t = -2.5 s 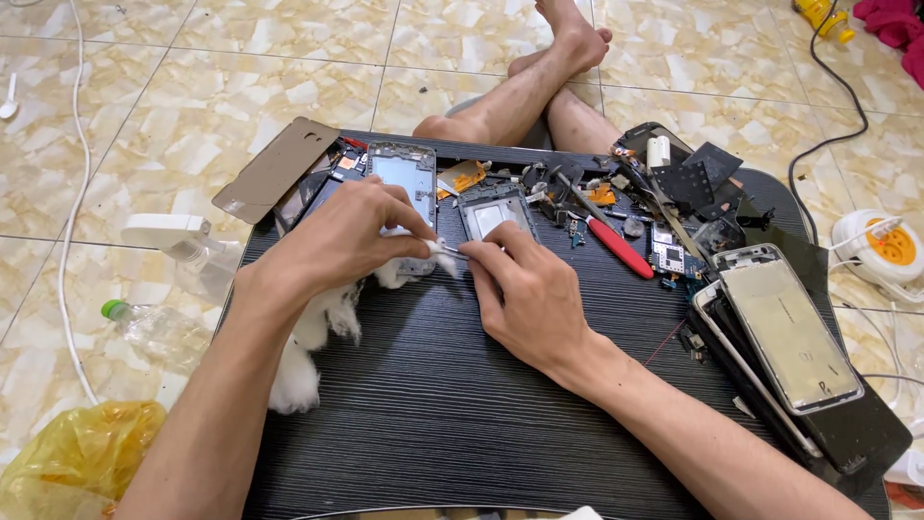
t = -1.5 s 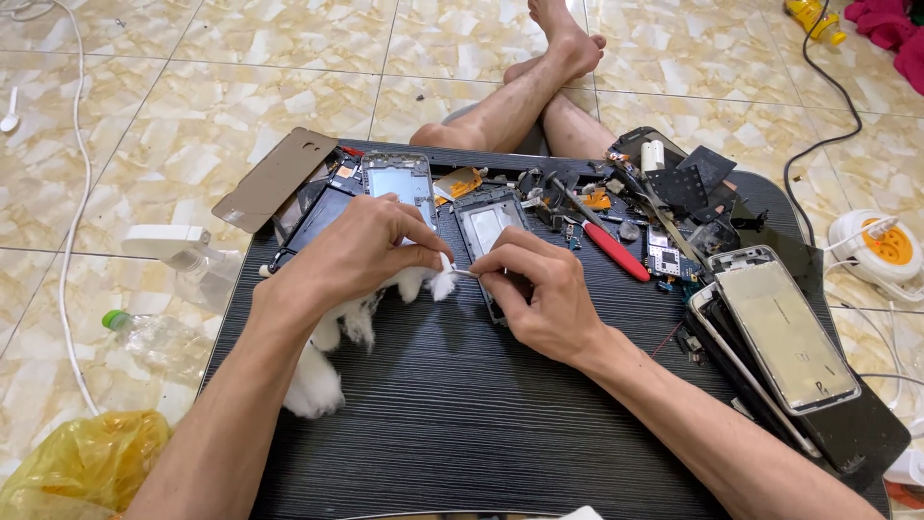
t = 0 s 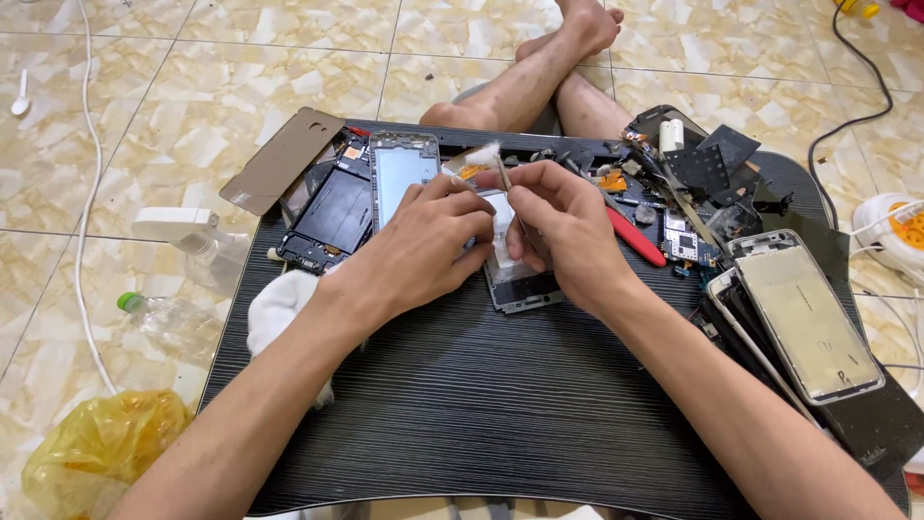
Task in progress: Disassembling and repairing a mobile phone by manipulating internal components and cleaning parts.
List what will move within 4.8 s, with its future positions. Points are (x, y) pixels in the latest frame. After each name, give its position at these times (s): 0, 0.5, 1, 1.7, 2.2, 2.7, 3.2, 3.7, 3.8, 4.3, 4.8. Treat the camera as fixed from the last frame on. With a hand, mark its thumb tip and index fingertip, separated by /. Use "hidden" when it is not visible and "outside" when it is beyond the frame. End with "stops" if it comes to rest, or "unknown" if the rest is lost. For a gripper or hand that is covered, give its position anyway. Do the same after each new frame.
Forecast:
metal tweezers: (510, 192) (520, 200) (542, 192) (533, 200) (487, 197) (483, 191) (483, 188) (488, 182) (488, 182) (480, 191) (477, 194)
small cotton tuft: (484, 153) (496, 148) (522, 153) (512, 173) (462, 168) (442, 170) (449, 174) (441, 162) (442, 164) (448, 174) (449, 178)
phone body with light blue panel: (404, 176) (404, 176) (410, 187) (419, 202) (420, 243) stops
left hand: (492, 251)/(481, 247) (492, 205)/(485, 207) (472, 149)/(472, 150) (446, 239)/(442, 241) (447, 155)/(454, 143) (425, 149)/(441, 150) (444, 166)/(446, 171) (431, 162)/(442, 147) (431, 161)/(449, 163) (463, 179)/(449, 169) (462, 187)/(446, 182)
right hand: (512, 190)/(497, 184) (518, 183)/(505, 176) (541, 184)/(527, 179) (541, 208)/(524, 200) (492, 197)/(478, 194) (489, 197)/(476, 187) (491, 194)/(478, 185) (499, 188)/(485, 175) (498, 186)/(484, 175) (485, 194)/(471, 182) (486, 197)/(475, 189)

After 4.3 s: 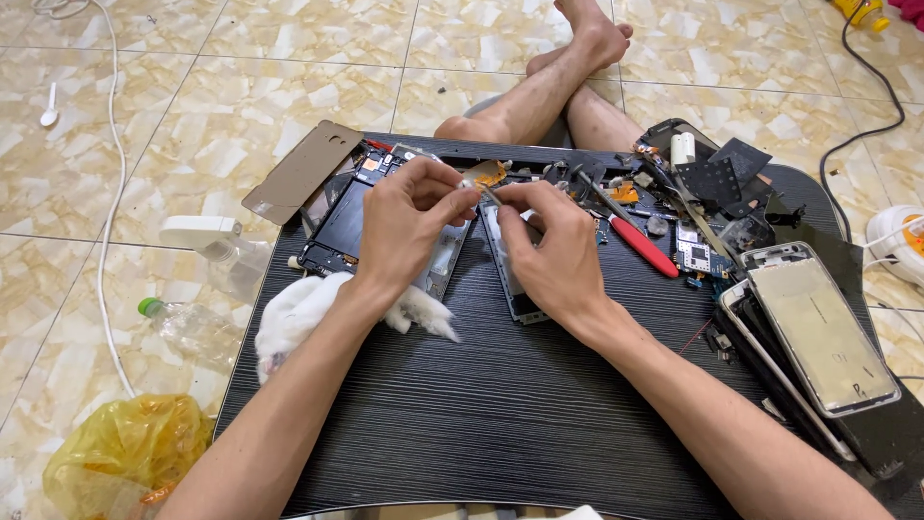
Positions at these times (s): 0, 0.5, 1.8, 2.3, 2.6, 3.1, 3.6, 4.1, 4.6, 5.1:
metal tweezers: (498, 202) (496, 205) (500, 202) (537, 180) (533, 188) (532, 189) (503, 197) (491, 198) (483, 200) (481, 203)
left hand: (482, 191)/(469, 181) (481, 198)/(465, 194) (483, 196)/(468, 194) (475, 187)/(462, 189) (464, 183)/(473, 175) (468, 183)/(472, 181) (447, 175)/(460, 180) (468, 186)/(463, 186) (465, 195)/(457, 174) (466, 198)/(447, 171)
right hand: (503, 206)/(490, 194) (504, 208)/(493, 201) (509, 205)/(496, 199) (549, 188)/(540, 183) (548, 201)/(543, 196) (542, 205)/(547, 199) (511, 203)/(502, 195) (501, 203)/(488, 190) (496, 207)/(485, 196) (492, 210)/(479, 198)

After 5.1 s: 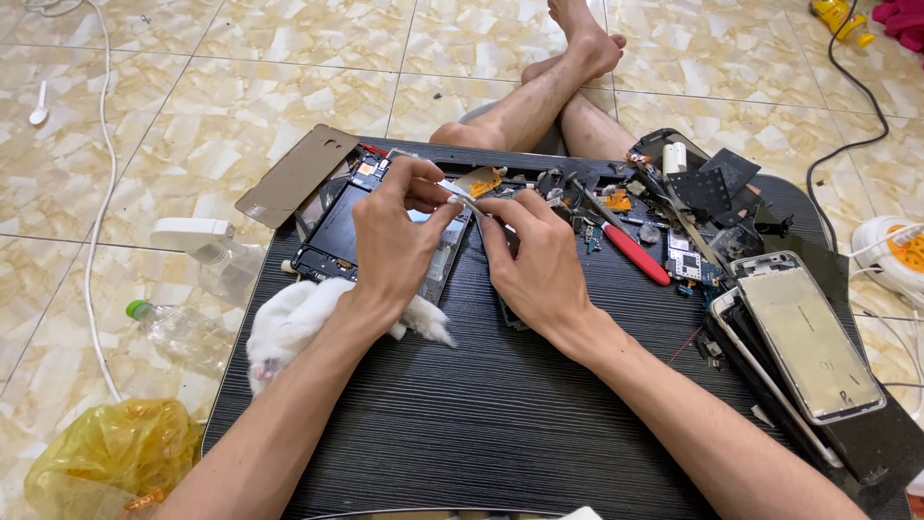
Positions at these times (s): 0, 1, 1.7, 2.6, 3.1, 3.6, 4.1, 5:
metal tweezers: (476, 209) (472, 216) (471, 214) (274, 233) (252, 232) (257, 233) stops
small cotton tuft: (455, 199) (455, 203) (451, 199) (235, 224) (224, 227) (230, 229) stops
clear spray bottle with white trigger head: (221, 257) (221, 257) (221, 257) (206, 246) (209, 236) (199, 231) (200, 228) (212, 232)
left hand: (462, 204)/(443, 178) (460, 209)/(443, 175) (440, 219)/(450, 178) (245, 256)/(134, 208) (251, 245)/(162, 196) (242, 238)/(153, 189) (230, 242)/(160, 188) (249, 245)/(168, 197)
right hand: (488, 217)/(475, 205) (485, 222)/(473, 212) (484, 223)/(472, 211) (292, 240)/(290, 233) (271, 241)/(273, 234) (272, 240)/(274, 236) stops

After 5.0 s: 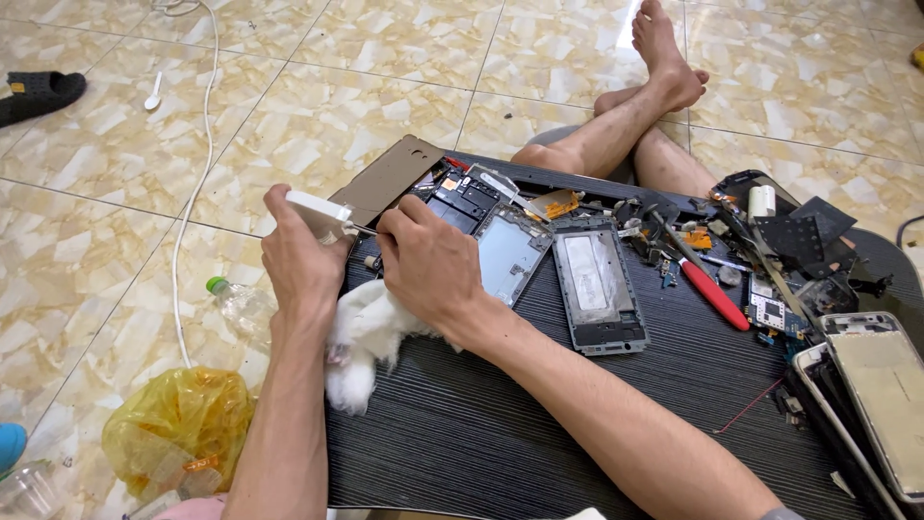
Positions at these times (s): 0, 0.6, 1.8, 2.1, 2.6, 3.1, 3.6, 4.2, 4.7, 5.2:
metal tweezers: (368, 231) hidden (659, 240) (659, 239) (664, 245) (640, 255) (638, 261) stops
small cotton tuft: (349, 225) hidden (644, 221) (643, 217) (646, 227) (620, 241) stops
gray phone midframe with silver plate: (598, 286) (598, 286) (639, 264) (626, 255) (613, 238) (597, 217) (606, 222) (593, 229) (581, 221) (586, 220)
clear spray bottle with white trigger head: (325, 225) hidden (354, 252) stops
left hand: (347, 240)/(289, 189) (351, 227)/(282, 163) (608, 243)/(580, 211) (611, 228)/(609, 194) (580, 193)/(583, 190) (562, 184)/(547, 171) (629, 241)/(583, 194) (557, 191)/(587, 190) (538, 187)/(580, 181) (535, 184)/(581, 181)
right hand: (384, 236)/(381, 234) (496, 226)/(498, 227) (665, 254)/(666, 246) (667, 256)/(661, 245) (676, 253)/(673, 249) (657, 267)/(647, 262) (649, 272)/(645, 264) (657, 268)/(646, 264) stops

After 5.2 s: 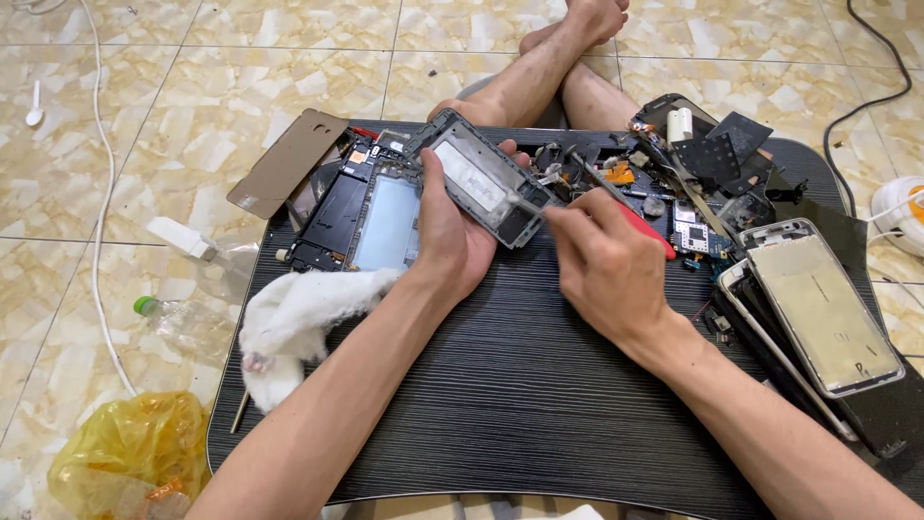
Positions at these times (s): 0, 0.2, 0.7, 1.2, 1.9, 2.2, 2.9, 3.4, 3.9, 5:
metal tweezers: (533, 209) (531, 210) (513, 229) (541, 204) (511, 227) (512, 232) (530, 207) (512, 230) (538, 199) (536, 206)
small cotton tuft: (511, 198) (511, 200) (491, 222) (520, 192) (489, 218) (490, 224) (510, 197) (491, 224) (516, 189) (514, 194)
right hand: (558, 219)/(547, 217) (554, 219)/(541, 217) (542, 239)/(521, 238) (559, 216)/(550, 215) (537, 237)/(519, 235) (537, 241)/(518, 239) (556, 219)/(543, 216) (539, 238)/(521, 237) (559, 208)/(549, 207) (562, 217)/(551, 216)

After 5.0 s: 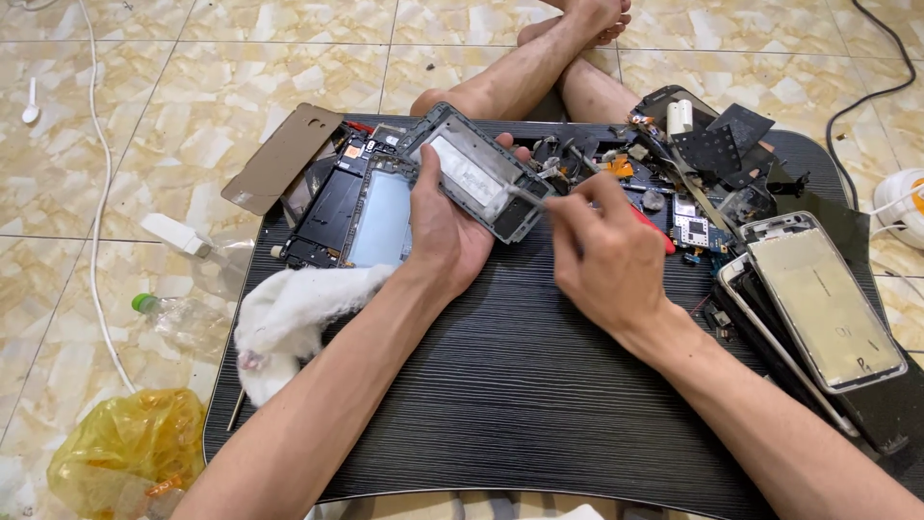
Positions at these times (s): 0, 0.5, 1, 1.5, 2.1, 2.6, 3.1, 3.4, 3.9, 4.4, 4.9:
metal tweezers: (531, 199) (529, 202) (541, 181) (536, 186) (541, 200) (538, 202) (531, 208) (529, 210) (534, 207) (535, 207) (541, 200)
small cotton tuft: (510, 188) (508, 187) (514, 165) (513, 170) (520, 193) (516, 198) (511, 205) (510, 207) (515, 203) (512, 202) (519, 196)
gray phone midframe with silver plate: (475, 172) (479, 172) (503, 187) (507, 190) (486, 170) stops
left hand: (429, 141)/(473, 130) (472, 157)/(490, 134) (489, 140)/(532, 146) (511, 154)/(517, 162) (476, 149)/(496, 136) (473, 145)/(498, 134) stops
right hand: (558, 211)/(547, 209) (547, 210)/(539, 204) (556, 191)/(551, 182) (549, 195)/(543, 183) (564, 203)/(552, 200) (562, 204)/(546, 208) (558, 209)/(543, 213) (559, 209)/(545, 210) (560, 210)/(545, 212) (560, 210)/(547, 212) (568, 204)/(553, 204)

